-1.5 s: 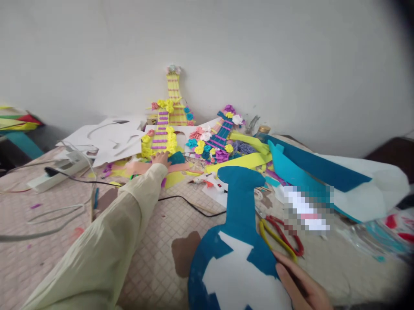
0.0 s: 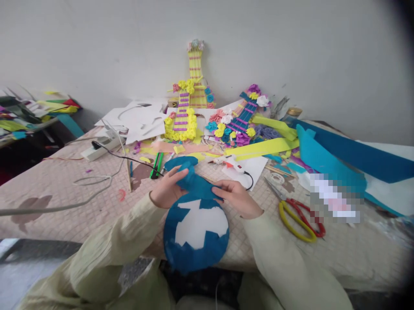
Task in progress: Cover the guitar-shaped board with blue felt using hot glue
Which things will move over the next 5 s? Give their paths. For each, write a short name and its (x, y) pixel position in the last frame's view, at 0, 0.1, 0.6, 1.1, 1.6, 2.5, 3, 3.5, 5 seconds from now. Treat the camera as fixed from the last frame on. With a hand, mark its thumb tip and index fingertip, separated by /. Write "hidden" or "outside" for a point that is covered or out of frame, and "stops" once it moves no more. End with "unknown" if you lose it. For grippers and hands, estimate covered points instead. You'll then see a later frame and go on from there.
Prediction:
blue felt strip: (196, 185) (194, 190) (183, 209) (182, 205) (185, 204) (185, 205) (183, 205) (180, 196) (179, 199)
right hand: (210, 189)/(209, 191) (209, 193)/(209, 194) (205, 204)/(203, 206) (205, 202)/(205, 204) (204, 203)/(200, 205) (203, 207)/(202, 199) (206, 203)/(204, 197) (202, 191)/(198, 177) (198, 197)/(196, 196)

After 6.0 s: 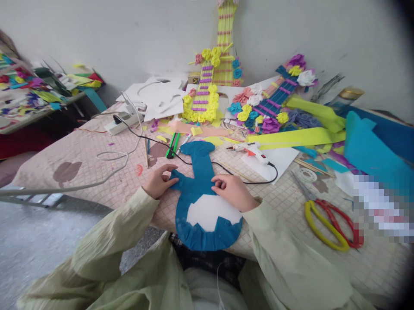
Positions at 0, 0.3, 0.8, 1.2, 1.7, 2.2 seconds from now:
blue felt strip: (193, 185) (193, 185) (198, 181) (212, 189) (242, 193) (279, 189)
left hand: (179, 179)/(178, 169) (180, 179)/(178, 168) (191, 175)/(189, 160) (204, 184)/(204, 169) (222, 173)/(218, 165) (255, 226)/(270, 227)
right hand: (214, 188)/(211, 184) (214, 188)/(211, 183) (210, 192)/(208, 184) (221, 206)/(216, 188) (267, 203)/(261, 205) (290, 199)/(272, 198)

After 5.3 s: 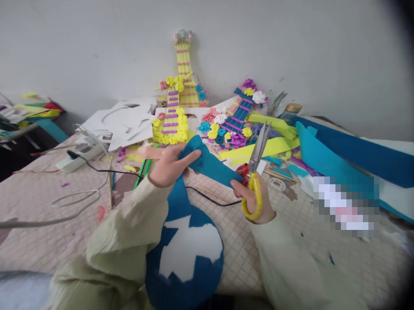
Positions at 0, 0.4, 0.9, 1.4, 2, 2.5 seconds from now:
blue felt strip: (210, 164) (175, 213) (165, 227) (170, 228) (172, 225) (172, 223)
scissors with yellow and red handles: (254, 172) (209, 202) (213, 198) (217, 195) stops
left hand: (202, 153)/(194, 161) (156, 211)/(146, 220) (145, 218)/(141, 200) (162, 224)/(161, 223) (167, 221)/(167, 216) (165, 223)/(165, 214)
right hand: (232, 181)/(240, 175) (203, 212)/(210, 202) (205, 205)/(216, 196) (208, 202)/(218, 194) stops

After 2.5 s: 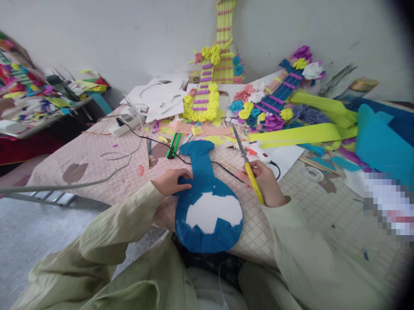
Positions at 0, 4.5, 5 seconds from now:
blue felt strip: (197, 187) (223, 141) (223, 141)
left hand: (192, 186)/(191, 179) (232, 141)/(248, 130) (232, 141)/(246, 130)
right hand: (234, 174)/(245, 169) (236, 170)/(242, 181) (233, 171)/(242, 181)

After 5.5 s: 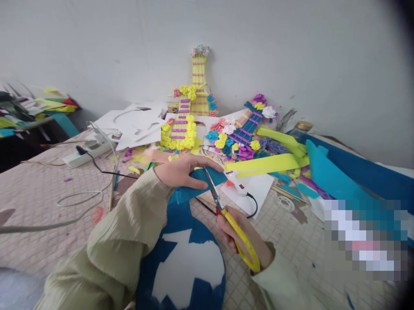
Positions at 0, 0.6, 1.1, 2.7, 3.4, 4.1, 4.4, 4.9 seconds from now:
blue felt strip: (197, 184) (197, 182) (205, 211) (189, 228) (177, 232) (178, 234) stops
blue felt offcut: hidden hidden (233, 196) (176, 152) stops
scissors with yellow and red handles: (224, 213) (223, 212) (257, 202) hidden (327, 266) stops
left hand: (207, 186)/(223, 172) (206, 185)/(222, 169) (218, 217)/(239, 199) (185, 230)/(181, 230) (168, 231)/(163, 232) (168, 234)/(166, 225) (168, 235)/(172, 227) (168, 237)/(172, 228)
right hand: (214, 212)/(223, 224) (215, 214)/(222, 225) (255, 192)/(241, 203) unknown

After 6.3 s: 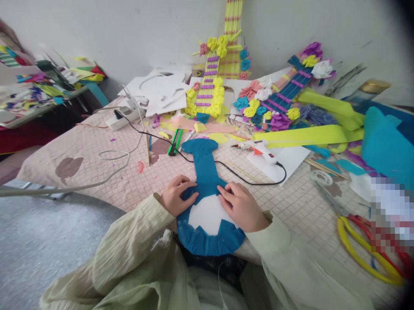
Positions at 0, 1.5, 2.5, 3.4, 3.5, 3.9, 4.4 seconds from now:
blue felt strip: (206, 189) (206, 188) (200, 191) (209, 199) (209, 199) (199, 186) (189, 183)
white hot glue gun: (261, 150) (261, 150) (261, 150) (387, 125) outside (404, 185) (324, 148)
left hand: (197, 194)/(198, 186) (198, 195)/(198, 186) (197, 195)/(198, 187) (210, 205)/(211, 190) (211, 204)/(212, 190) (195, 192)/(196, 188) (179, 215)/(176, 220)
right hand: (222, 196)/(216, 188) (223, 194)/(219, 187) (249, 176)/(244, 171) (341, 158)/(334, 156) (376, 174)/(374, 171) (339, 177)/(337, 165) (299, 154)/(298, 151)

